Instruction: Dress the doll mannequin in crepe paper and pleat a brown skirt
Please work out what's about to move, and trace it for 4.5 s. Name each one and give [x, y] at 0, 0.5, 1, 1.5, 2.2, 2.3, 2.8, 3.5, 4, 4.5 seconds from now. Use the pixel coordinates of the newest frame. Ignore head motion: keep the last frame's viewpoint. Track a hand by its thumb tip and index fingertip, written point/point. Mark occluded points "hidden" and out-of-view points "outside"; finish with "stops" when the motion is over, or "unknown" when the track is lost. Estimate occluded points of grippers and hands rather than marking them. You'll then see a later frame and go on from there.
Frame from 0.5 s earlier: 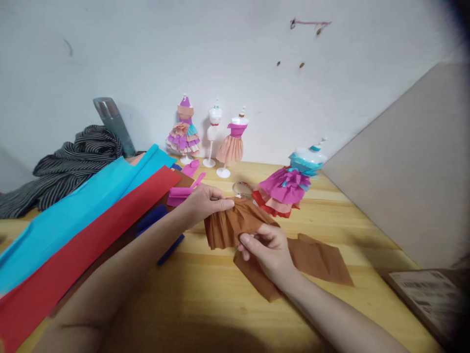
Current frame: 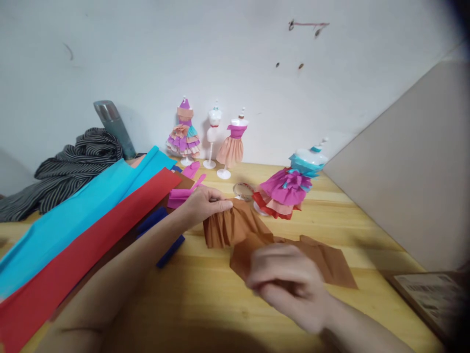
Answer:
pleated brown crepe paper skirt: [241, 231] [246, 242] [247, 242] [248, 243] [248, 245] [248, 245] [247, 252] [246, 249] [246, 248] [247, 239]
white tape roll: hidden [233, 208] [233, 210] [234, 212] [235, 212] [234, 213] [240, 225] [239, 219] [238, 215] [236, 206]
left hand: [233, 205]/[219, 213] [234, 228]/[228, 227] [236, 228]/[234, 226] [238, 235]/[233, 233] [240, 237]/[237, 234] [241, 238]/[235, 235] [239, 237]/[234, 238] [240, 218]/[216, 228] [240, 224]/[229, 233] [246, 220]/[229, 227]
right hand: [252, 290]/[247, 299] [260, 228]/[249, 235] [249, 233]/[252, 234] [248, 231]/[249, 237] [245, 226]/[256, 234] [244, 225]/[254, 234] [240, 230]/[242, 230] [250, 219]/[239, 220] [250, 234]/[242, 213] [252, 225]/[258, 230]

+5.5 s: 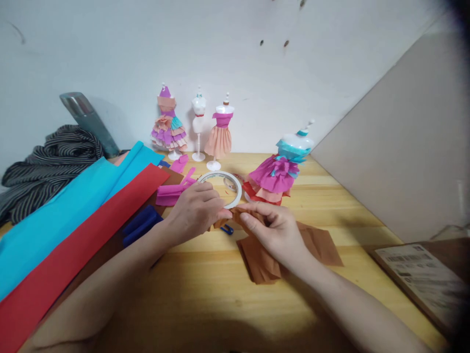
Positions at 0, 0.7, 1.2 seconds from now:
right hand: [239, 216]/[231, 212] [238, 215]/[236, 222] [242, 212]/[239, 217]

